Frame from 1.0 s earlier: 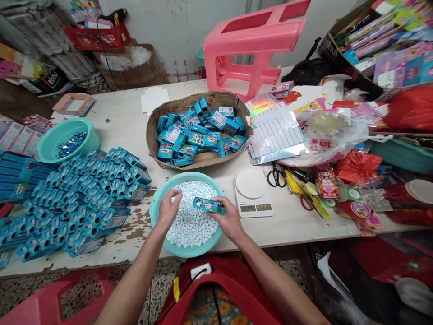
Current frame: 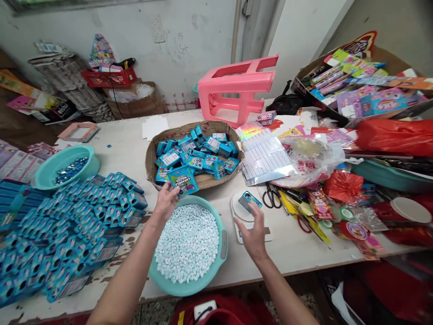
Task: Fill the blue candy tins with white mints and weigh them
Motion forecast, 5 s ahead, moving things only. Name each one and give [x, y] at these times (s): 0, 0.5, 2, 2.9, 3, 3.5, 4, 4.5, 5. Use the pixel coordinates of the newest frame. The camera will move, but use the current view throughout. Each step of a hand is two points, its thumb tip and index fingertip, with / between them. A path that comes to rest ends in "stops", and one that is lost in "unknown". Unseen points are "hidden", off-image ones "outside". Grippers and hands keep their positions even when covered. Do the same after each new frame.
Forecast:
blue candy tin: [183, 181] [195, 245] [187, 261] [186, 258] [187, 259] [188, 258] [195, 254] [189, 257] [186, 258]
handful of white mints: hidden hidden [168, 244] hidden hidden hidden [193, 237] [172, 245] [169, 245]
left hand: [179, 188]/[176, 181] [191, 236]/[192, 232] [164, 228]/[169, 233] [167, 227]/[170, 237] [167, 227]/[171, 235] [160, 222]/[172, 221] [195, 235]/[193, 235] [169, 229]/[172, 231] [163, 228]/[168, 227]
right hand: [239, 219]/[251, 205] [209, 256]/[204, 236] [188, 263]/[191, 249] [186, 260]/[189, 246] [186, 261]/[190, 246] [193, 261]/[197, 244] [202, 256]/[209, 240] [192, 259]/[195, 246] [186, 260]/[190, 245]

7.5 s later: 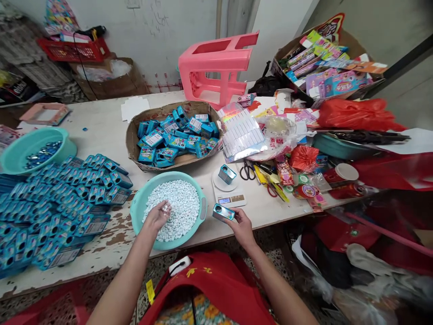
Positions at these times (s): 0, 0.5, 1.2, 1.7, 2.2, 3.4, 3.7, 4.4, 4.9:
blue candy tin: [227, 174] [227, 174] [182, 202] [182, 199] [227, 176] [228, 176] [223, 175] [187, 191] [109, 217]
left hand: [167, 201]/[165, 199] [163, 193]/[163, 195] [154, 178]/[161, 187] [158, 179]/[165, 184] [176, 198]/[173, 195] [183, 196]/[181, 198] [179, 195]/[180, 197] [175, 201]/[173, 187] [113, 216]/[101, 218]
right hand: [224, 218]/[228, 211] [228, 192]/[238, 182] [181, 207]/[182, 198] [183, 205]/[183, 196] [225, 180]/[229, 175] [230, 188]/[239, 178] [222, 178]/[225, 172] [187, 198]/[187, 189] [217, 215]/[220, 198]

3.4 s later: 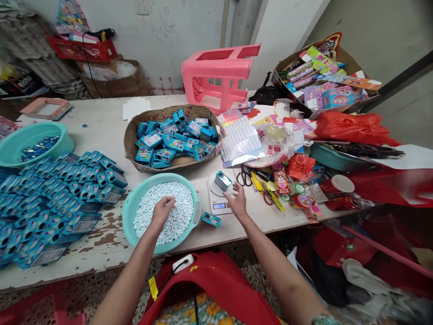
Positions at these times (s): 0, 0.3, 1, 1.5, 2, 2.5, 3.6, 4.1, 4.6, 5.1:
blue candy tin: [223, 181] [218, 179] [181, 194] [100, 217] stops
blue candy tin: [211, 219] [211, 219] [211, 219] [209, 220] [225, 201] [224, 181] [224, 181] [223, 181] [172, 205] [192, 200]
left hand: [176, 199]/[175, 201] [172, 198]/[173, 200] [168, 203]/[167, 189] [103, 217]/[90, 218] [138, 210]/[134, 204] [170, 214]/[169, 211] [155, 203]/[156, 208] [154, 198]/[155, 208] [142, 182]/[153, 193] [144, 184]/[150, 189]
right hand: [225, 193]/[234, 184] [217, 183]/[221, 177] [180, 201]/[180, 192] [209, 220]/[214, 203] [225, 203]/[229, 197] [234, 186]/[240, 179] [238, 192]/[239, 191] [219, 182]/[225, 177] [166, 212]/[170, 201] [186, 203]/[193, 196]

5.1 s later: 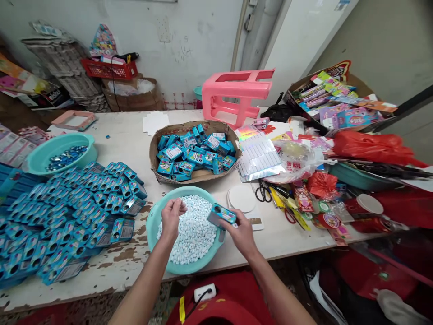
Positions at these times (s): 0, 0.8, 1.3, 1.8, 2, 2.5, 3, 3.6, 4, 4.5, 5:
blue candy tin: [222, 216] [248, 197] stops
blue candy tin: hidden [200, 181] [215, 231] [223, 233] [238, 235] [253, 236] [274, 240] [283, 243] [285, 242] [282, 247] [247, 239]
left hand: [179, 198]/[182, 203] [204, 188]/[196, 179] [185, 226]/[175, 218] [191, 216]/[191, 216] [189, 215]/[187, 215] [196, 215]/[192, 213] [225, 202]/[224, 203] [249, 188]/[255, 187] [248, 186]/[252, 182] [251, 196]/[256, 187] [249, 198]/[249, 191]
right hand: [222, 220]/[226, 212] [237, 215]/[245, 198] [212, 236]/[215, 227] [220, 237]/[222, 229] [233, 236]/[236, 229] [248, 235]/[250, 230] [269, 237]/[270, 236] [281, 240]/[279, 238] [282, 239]/[282, 238] [279, 244]/[279, 242] [242, 244]/[248, 233]

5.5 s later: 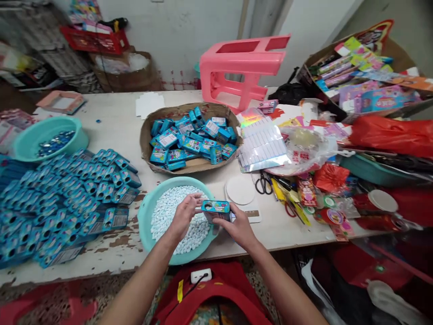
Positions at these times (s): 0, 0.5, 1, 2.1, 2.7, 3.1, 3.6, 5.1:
blue candy tin: [216, 209] [193, 215] [185, 220] [125, 210] stops
blue candy tin: [237, 236] [232, 240] [232, 240] [237, 230] [193, 223] [186, 227] [183, 227] [203, 226]
left hand: [196, 199]/[203, 195] [169, 204]/[178, 201] [171, 224]/[172, 209] [190, 213]/[184, 205] [173, 206]/[175, 209] [167, 205]/[168, 205] [166, 204]/[168, 208] [188, 202]/[188, 198]
right hand: [214, 219]/[217, 209] [189, 226]/[193, 214] [179, 231]/[182, 219] [242, 229]/[249, 220] [188, 226]/[195, 214] [182, 230]/[185, 219] [179, 232]/[182, 220] [201, 229]/[208, 212]

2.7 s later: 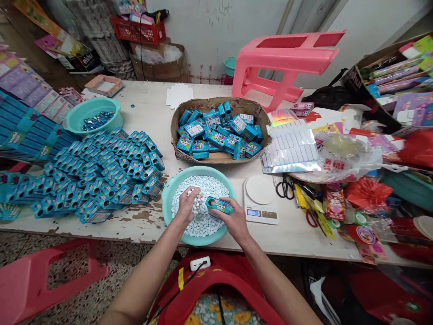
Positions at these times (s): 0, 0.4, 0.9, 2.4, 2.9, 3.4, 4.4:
blue candy tin: [219, 207] [212, 209] [210, 209] [236, 208] [228, 200] [214, 209] [212, 203]
handful of white mints: [196, 199] [200, 198] [200, 200] hidden hidden [204, 199] [205, 194]
left hand: [201, 189]/[200, 192] [200, 185]/[198, 186] [198, 184]/[198, 188] [211, 189]/[210, 185] [211, 200]/[208, 201] [203, 185]/[202, 189] [204, 180]/[203, 187]
right hand: [214, 210]/[219, 200] [206, 211]/[210, 203] [203, 213]/[207, 203] [231, 212]/[239, 198] [223, 203]/[229, 193] [208, 212]/[213, 201] [206, 209]/[211, 198]

